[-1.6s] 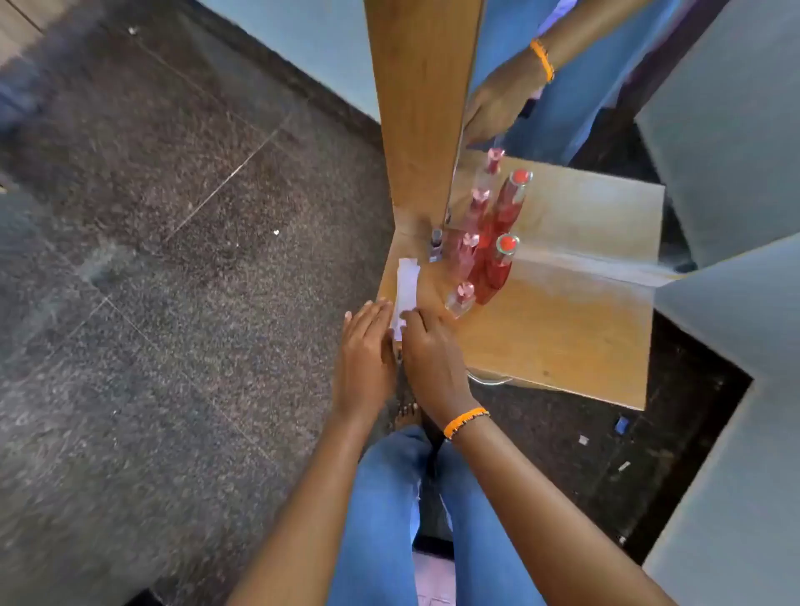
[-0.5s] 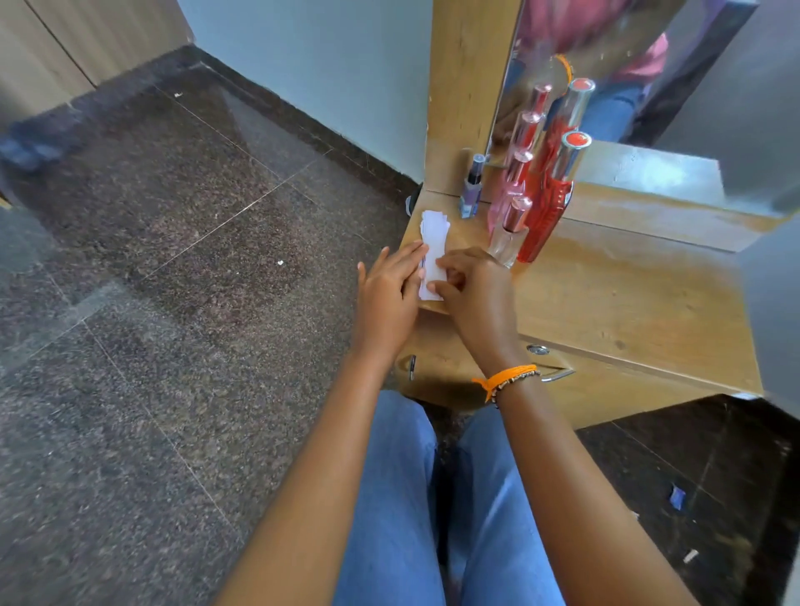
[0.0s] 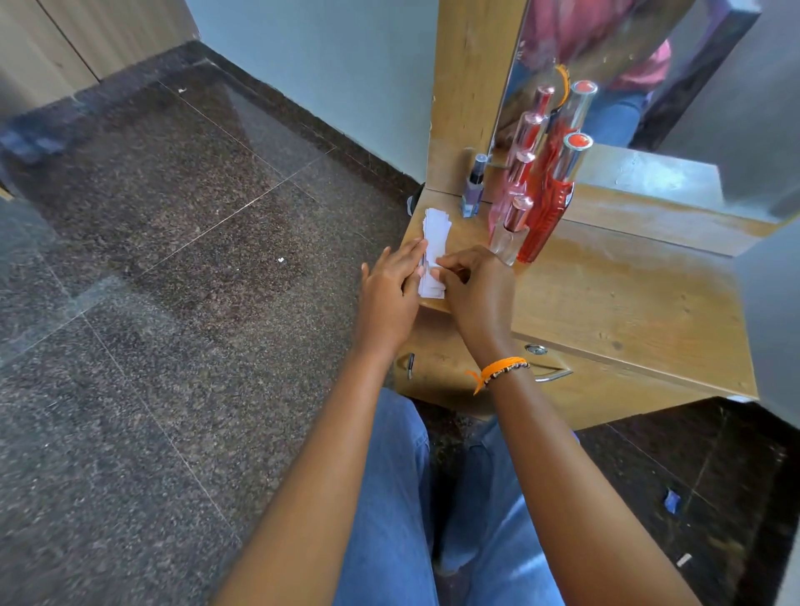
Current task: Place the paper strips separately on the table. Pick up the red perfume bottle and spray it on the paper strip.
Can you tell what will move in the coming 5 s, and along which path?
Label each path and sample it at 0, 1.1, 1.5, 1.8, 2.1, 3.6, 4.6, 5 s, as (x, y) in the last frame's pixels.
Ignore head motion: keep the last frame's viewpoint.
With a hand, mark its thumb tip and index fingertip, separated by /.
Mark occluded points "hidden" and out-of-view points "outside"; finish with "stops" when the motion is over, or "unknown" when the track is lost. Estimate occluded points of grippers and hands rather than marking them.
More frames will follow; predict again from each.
white paper strip: (434, 252) (484, 250) (558, 302) (560, 292) (562, 309) (562, 309) hidden hidden
red perfume bottle: (545, 217) (545, 217) (545, 217) (545, 217) (545, 217) (597, 248) (606, 311) (595, 315)
silver cap with red top: (571, 155) (571, 155) (571, 155) (571, 155) (571, 155) (639, 171) (661, 242) (694, 250)
left hand: (418, 266)/(424, 238) (475, 254)/(488, 262) (553, 298)/(563, 301) (543, 293)/(563, 295) (535, 283)/(553, 286) (639, 238)/(609, 191) (658, 303)/(652, 271) (626, 301)/(631, 268)
right hand: (438, 267)/(440, 260) (487, 302)/(494, 281) (562, 284)/(578, 282) (568, 277)/(577, 276) (562, 264)/(577, 245) (600, 270)/(617, 218) (700, 122)/(719, 177) (686, 265)/(700, 231)

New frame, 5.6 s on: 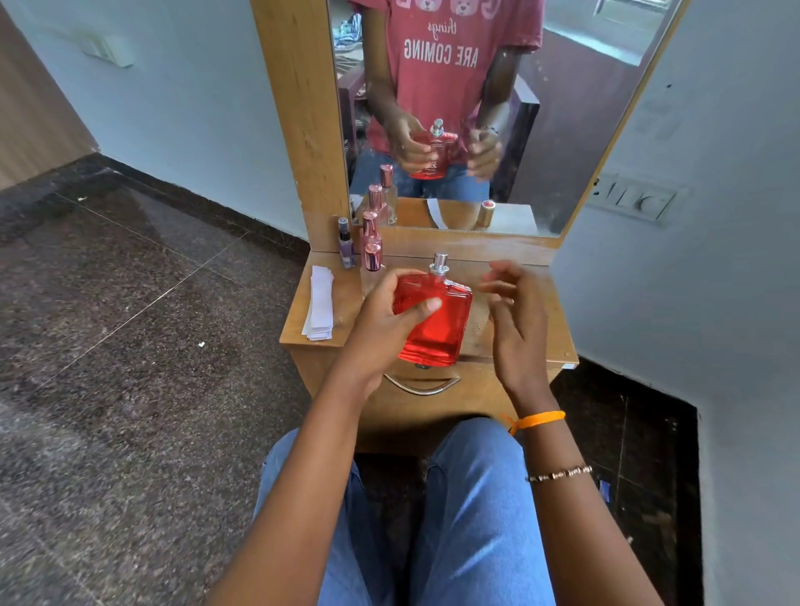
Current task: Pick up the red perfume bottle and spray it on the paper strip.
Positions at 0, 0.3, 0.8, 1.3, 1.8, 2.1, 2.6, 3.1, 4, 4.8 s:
white paper strip: hidden hidden (443, 299) (432, 314) (421, 312) (422, 317) (421, 318) (435, 313) (424, 299) (424, 299)
red perfume bottle: (432, 319) (461, 318) (492, 344) (481, 354) (465, 310) (457, 311) (461, 305) (478, 319) (480, 329) (455, 329)
left hand: (438, 296)/(431, 272) (431, 271)/(449, 270) (444, 305)/(432, 290) (435, 292)/(434, 286) (425, 290)/(424, 280) (429, 296)/(429, 283) (426, 296)/(424, 282) (433, 302)/(425, 288) (461, 296)/(475, 294) (454, 318)/(455, 298)
right hand: (493, 296)/(492, 265) (445, 326)/(470, 274) (479, 343)/(497, 272) (463, 341)/(487, 281) (455, 316)/(449, 260) (459, 316)/(439, 265) (459, 312)/(451, 257) (467, 325)/(475, 270) (472, 304)/(514, 269) (481, 270)/(476, 235)

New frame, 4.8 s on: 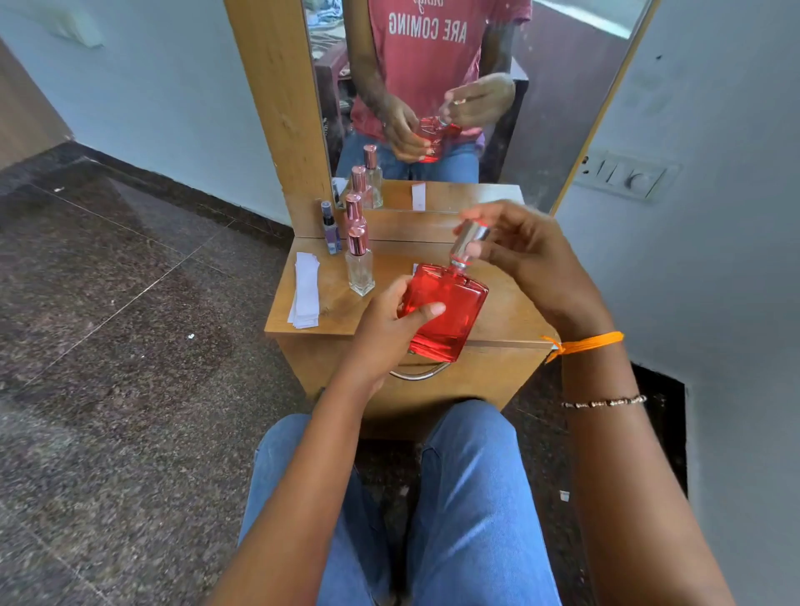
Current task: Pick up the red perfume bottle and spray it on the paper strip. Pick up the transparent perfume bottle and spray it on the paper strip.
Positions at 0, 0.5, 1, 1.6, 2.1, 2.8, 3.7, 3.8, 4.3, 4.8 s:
red perfume bottle: (442, 312) (444, 316) (434, 314) (446, 299) (440, 238) (427, 250) stops
silver cap with red top: (469, 242) (460, 251) (453, 251) (458, 236) (459, 188) (432, 202) stops
left hand: (441, 301)/(441, 281) (439, 306)/(442, 283) (436, 301)/(430, 286) (441, 285)/(438, 265) (383, 292)/(397, 278) (352, 296)/(367, 286) (275, 309)/(286, 296) (277, 309)/(288, 296) (277, 305)/(287, 292) (287, 304)/(295, 294)
right hand: (467, 251)/(462, 215) (456, 261)/(447, 222) (439, 262)/(447, 233) (446, 297)/(446, 265) (430, 231)/(457, 227) (400, 250)/(420, 247) (306, 314)/(301, 293) (306, 311)/(300, 296) (307, 286)/(310, 292) (304, 300)/(308, 300)

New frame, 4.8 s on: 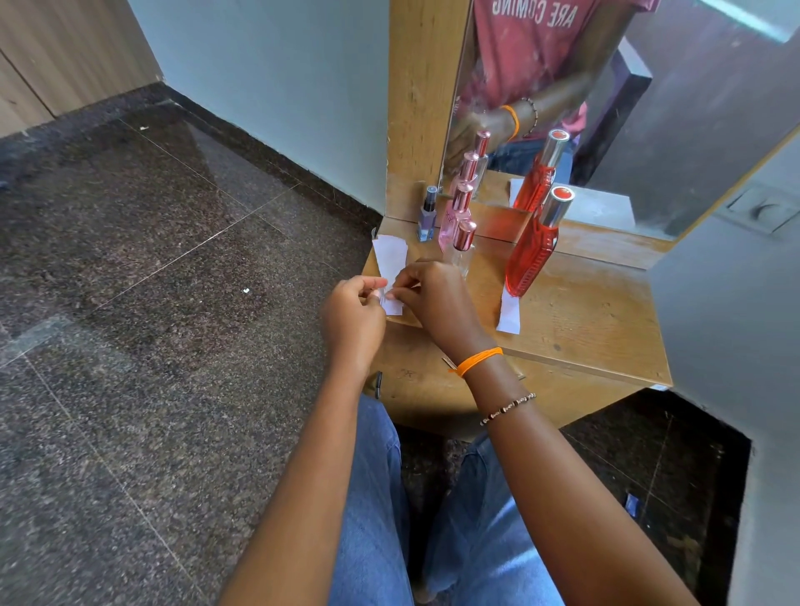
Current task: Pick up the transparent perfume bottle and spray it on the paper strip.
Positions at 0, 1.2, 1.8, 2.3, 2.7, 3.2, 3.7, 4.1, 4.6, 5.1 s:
white paper strip: (389, 269) (444, 259) (448, 295) (565, 327) (606, 336) (658, 362) stops
transparent perfume bottle: (456, 260) (456, 260) (456, 260) (580, 303) (608, 322) (561, 340) (542, 333) (527, 333) (534, 330) (556, 340)
metallic pink cap: (464, 235) (464, 235) (464, 235) (614, 277) (647, 294) (594, 304) (561, 278) (565, 259) (608, 281) (621, 334)
left hand: (375, 288)/(384, 278) (405, 254)/(420, 273) (437, 288)/(440, 293) (523, 324)/(523, 311) (549, 320)/(551, 319) (581, 319)/(593, 300) (563, 312)/(561, 290) (545, 308)/(537, 294) (552, 305)/(545, 284) (573, 322)/(570, 302)
right hand: (393, 286)/(396, 287) (459, 285)/(454, 287) (452, 267)/(480, 234) (586, 298)/(624, 274) (610, 317)/(660, 292) (570, 335)/(593, 311) (613, 290)/(595, 277) (579, 289)/(568, 249) (600, 278)/(609, 264) (607, 344)/(618, 315)

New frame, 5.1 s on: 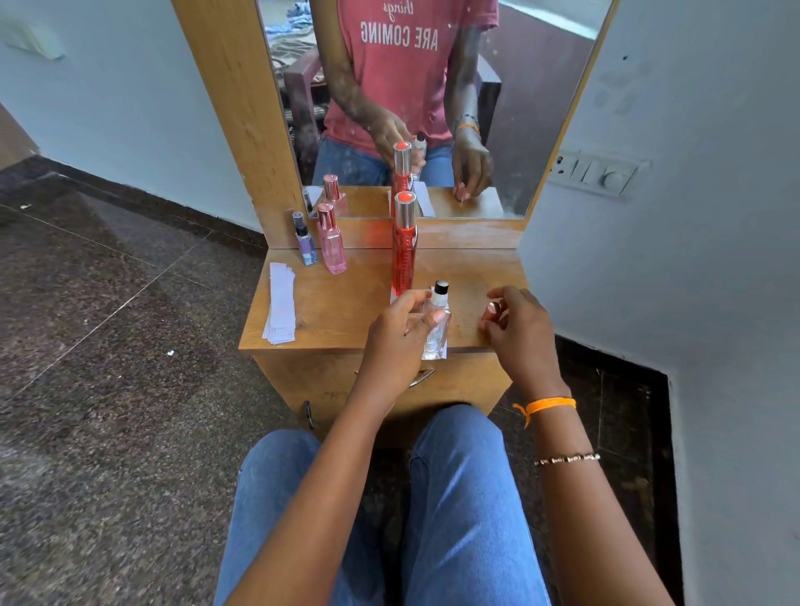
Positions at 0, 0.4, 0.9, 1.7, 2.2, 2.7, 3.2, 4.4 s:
white paper strip: (441, 345) (444, 324) (447, 308) (435, 328) (429, 335) (433, 339) (433, 340) (434, 328)
transparent perfume bottle: (436, 329) (446, 324) (483, 313) (483, 328) (463, 324) (463, 326) (464, 328) (486, 324)
left hand: (440, 309)/(439, 291) (448, 300)/(453, 284) (435, 314)/(435, 278) (430, 308)/(437, 311) (431, 315)/(433, 302) (436, 315)/(435, 298) (429, 317)/(430, 301) (434, 323)/(433, 310)
right hand: (487, 322)/(490, 293) (441, 334)/(452, 301) (463, 325)/(489, 296) (467, 318)/(484, 274) (447, 333)/(447, 282) (445, 334)/(447, 283) (451, 337)/(449, 287) (468, 336)/(473, 281)

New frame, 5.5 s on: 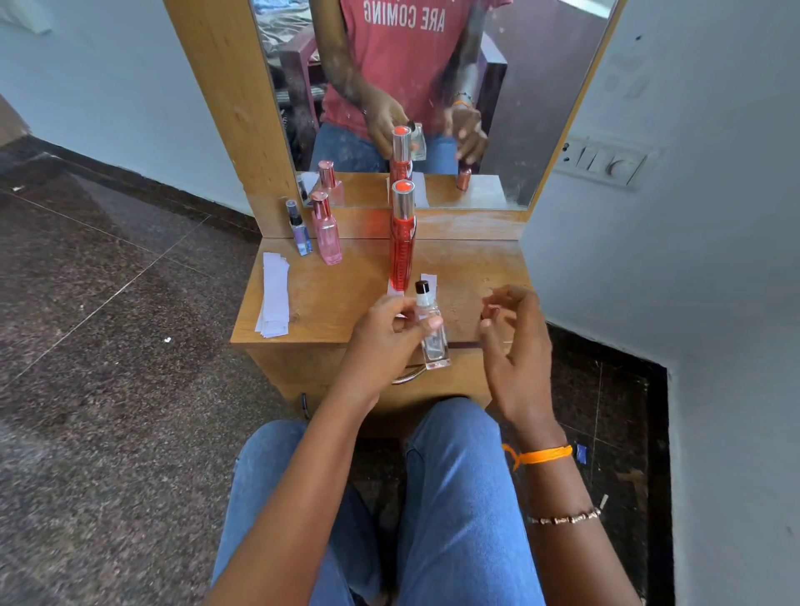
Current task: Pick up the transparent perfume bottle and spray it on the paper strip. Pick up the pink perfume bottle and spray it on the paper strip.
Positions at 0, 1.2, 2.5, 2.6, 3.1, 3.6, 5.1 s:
white paper strip: hidden hidden hidden hidden hidden (282, 297) (329, 302)
transparent perfume bottle: (431, 335) (422, 325) (432, 263) (431, 263) (424, 263) stops
metallic pink cap: (489, 311) (436, 292) (436, 231) stops
left hand: (439, 316)/(433, 313) (439, 316)/(440, 296) (394, 284)/(399, 280) (394, 285)/(400, 280) (297, 303)/(309, 294) (270, 304)/(262, 283) (333, 294)/(322, 314)
right hand: (484, 325)/(491, 294) (448, 297)/(429, 262) (435, 273)/(432, 251) (434, 272)/(431, 248) (319, 302)/(313, 302) (283, 281)/(283, 269) (326, 283)/(338, 270)

